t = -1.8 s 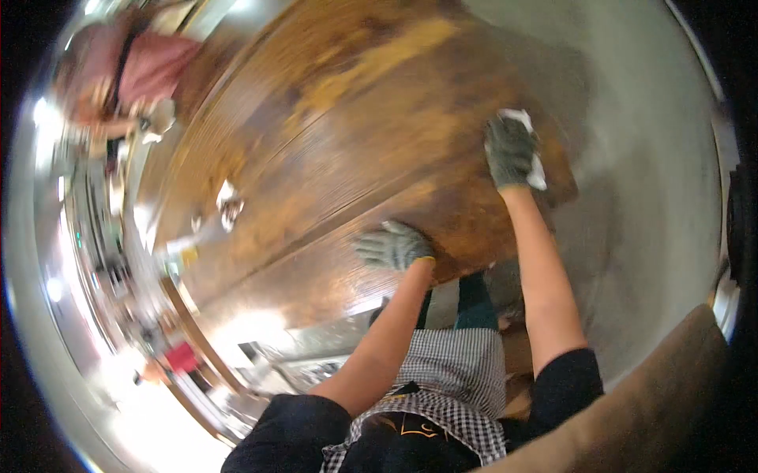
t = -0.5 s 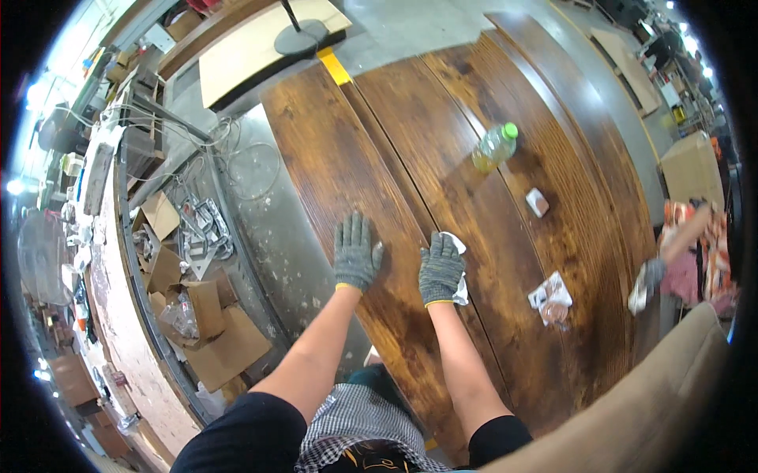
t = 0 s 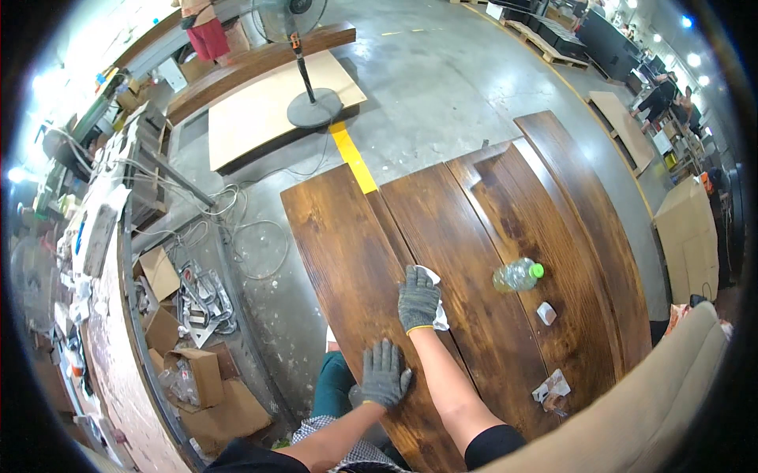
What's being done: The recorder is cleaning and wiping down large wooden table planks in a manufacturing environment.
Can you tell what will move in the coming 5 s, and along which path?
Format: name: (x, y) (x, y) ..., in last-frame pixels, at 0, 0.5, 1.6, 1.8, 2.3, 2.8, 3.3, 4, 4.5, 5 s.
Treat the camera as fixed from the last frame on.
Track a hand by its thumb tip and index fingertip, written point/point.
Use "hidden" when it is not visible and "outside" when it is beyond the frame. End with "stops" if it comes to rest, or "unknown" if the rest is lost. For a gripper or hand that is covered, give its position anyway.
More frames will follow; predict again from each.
white wiping cloth: (435, 296) (388, 200) (284, 209) (347, 173) (396, 255) (398, 244) (372, 198) (367, 187) (329, 227) (346, 272)
long dark wooden plank: (367, 302) (367, 302) (367, 302) (367, 302) (363, 279) (364, 280) (360, 277) (357, 279) (355, 291) outside
left hand: (406, 370)/(391, 347) (367, 298)/(362, 276) (339, 275)/(340, 261) (359, 274)/(349, 251) (357, 272)/(348, 251) (353, 267)/(344, 246) (352, 267)/(344, 245) (350, 270)/(343, 249) (362, 277)/(364, 259) (331, 355)/(335, 345)
right hand: (399, 284)/(410, 267) (353, 175)/(362, 169) (252, 215)/(256, 208) (325, 179)/(328, 161) (391, 257)/(403, 236) (383, 226)/(390, 220) (361, 178)/(371, 172) (358, 169)/(363, 160) (320, 250)/(306, 247) (326, 292)/(319, 276)

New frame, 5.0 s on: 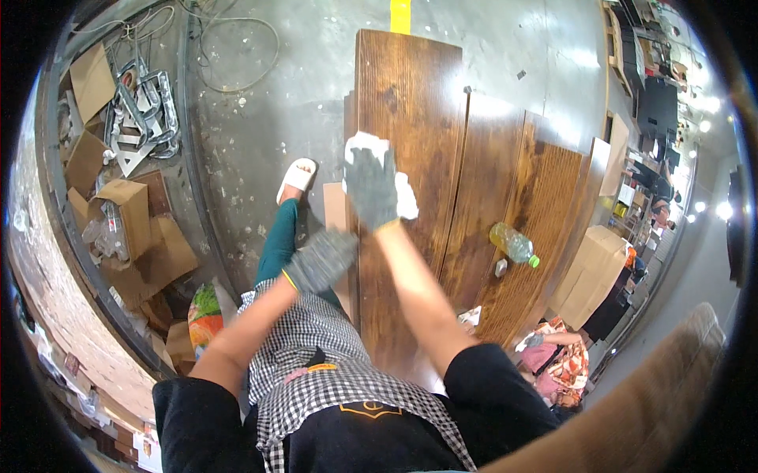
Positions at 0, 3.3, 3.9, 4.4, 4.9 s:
white wiping cloth: (384, 171) (378, 386) (372, 388) (364, 390) (359, 380)
left hand: (344, 264)/(349, 254) (402, 342)/(421, 338) stops
right hand: (348, 182)/(347, 159) (378, 380)/(383, 379) (380, 387)/(378, 393) (368, 394)/(365, 401) (368, 384)/(359, 389)

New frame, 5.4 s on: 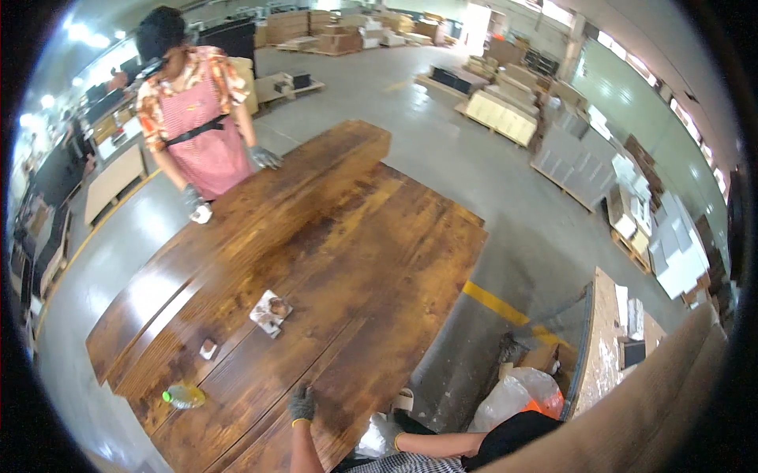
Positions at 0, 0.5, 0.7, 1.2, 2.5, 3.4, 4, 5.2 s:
white wiping cloth: (372, 441) (359, 451) (356, 456) (361, 463) (384, 404) (355, 404) (357, 402) (380, 437)
long dark wooden plank: (361, 384) (361, 384) (361, 384) (346, 401) (327, 412) (313, 414) (320, 416) (361, 377)
left hand: (313, 389)/(309, 384) (296, 410)/(294, 408) (307, 414)/(303, 408) (322, 437)/(306, 424) (321, 466)/(320, 458) (272, 444)/(270, 433) (263, 440)/(259, 427) outside/(285, 472)
right hand: (372, 416)/(374, 414) (356, 419)/(345, 427) (348, 410)/(338, 418) (326, 393)/(321, 402) (356, 379)/(356, 389) (354, 414)/(354, 409) (350, 409)/(352, 406) (383, 414)/(390, 428)

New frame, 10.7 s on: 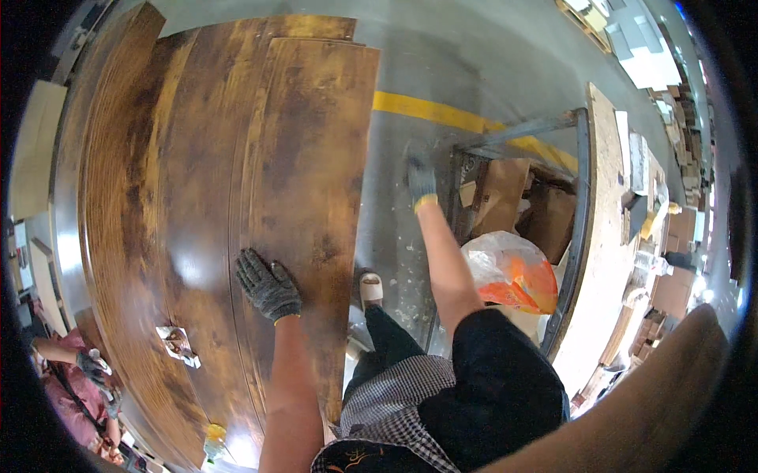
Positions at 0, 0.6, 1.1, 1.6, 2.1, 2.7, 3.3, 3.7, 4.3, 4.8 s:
white wiping cloth: hidden (347, 115) (347, 115) (347, 115) (334, 114) (361, 71) outside outside (346, 8) (226, 53)
thin white thread: hidden (419, 214) (431, 15) (425, 6) hidden hidden hidden hidden hidden hidden
left hand: (272, 264)/(247, 251) (265, 265)/(239, 253) (294, 178)/(273, 157) (315, 68)/(297, 58) (317, 68)/(295, 66) (322, 65)/(302, 62) (424, 15)/(425, 6) outside (206, 10)/(206, 5) (66, 116)/(82, 92)
right hand: (411, 157)/(409, 155) (461, 211)/(453, 210) outside (441, 65)/(450, 52) (340, 120)/(344, 116) (375, 96)/(371, 100) (473, 5)/(455, 2) outside outside outside

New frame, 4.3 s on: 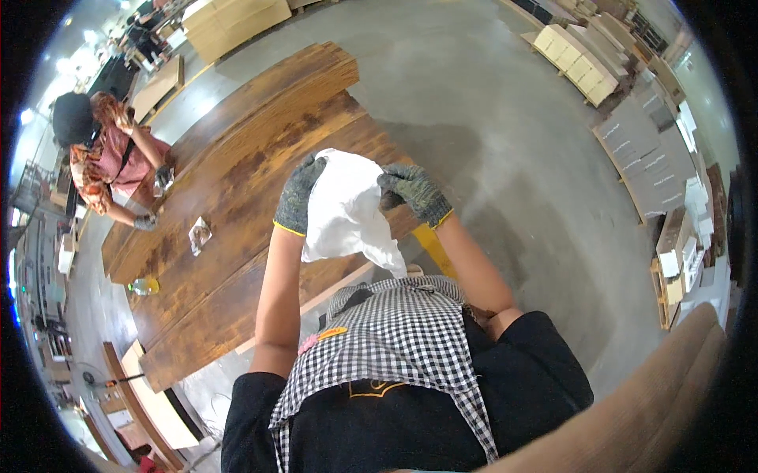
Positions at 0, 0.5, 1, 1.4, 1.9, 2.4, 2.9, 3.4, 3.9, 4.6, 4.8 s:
white wiping cloth: (347, 210) (313, 193) (286, 169) (196, 202) (227, 228) (299, 206) (294, 215) (327, 209) (348, 216) stops
thin white thread: hidden (420, 189) (508, 165) hidden hidden hidden (549, 121) (535, 192) (537, 313) (555, 280) hidden
left hand: (323, 168)/(331, 158) (263, 147)/(274, 140) (196, 192)/(204, 185) (200, 255)/(194, 254) (218, 275)/(208, 268) (237, 257)/(244, 244) (251, 263)/(260, 257) (279, 254)/(283, 251) (299, 250)/(303, 251) (310, 242)/(314, 242) (310, 242)/(313, 242)
right hand: (379, 184)/(375, 184) (448, 156)/(440, 151) (592, 164)/(592, 159) (629, 179)/(635, 172) (571, 136)/(575, 129) (565, 168)/(564, 148) (532, 175)/(535, 154) (528, 248)/(538, 231) (530, 345)/(542, 340) (543, 336)/(566, 331) (523, 345)/(541, 332)

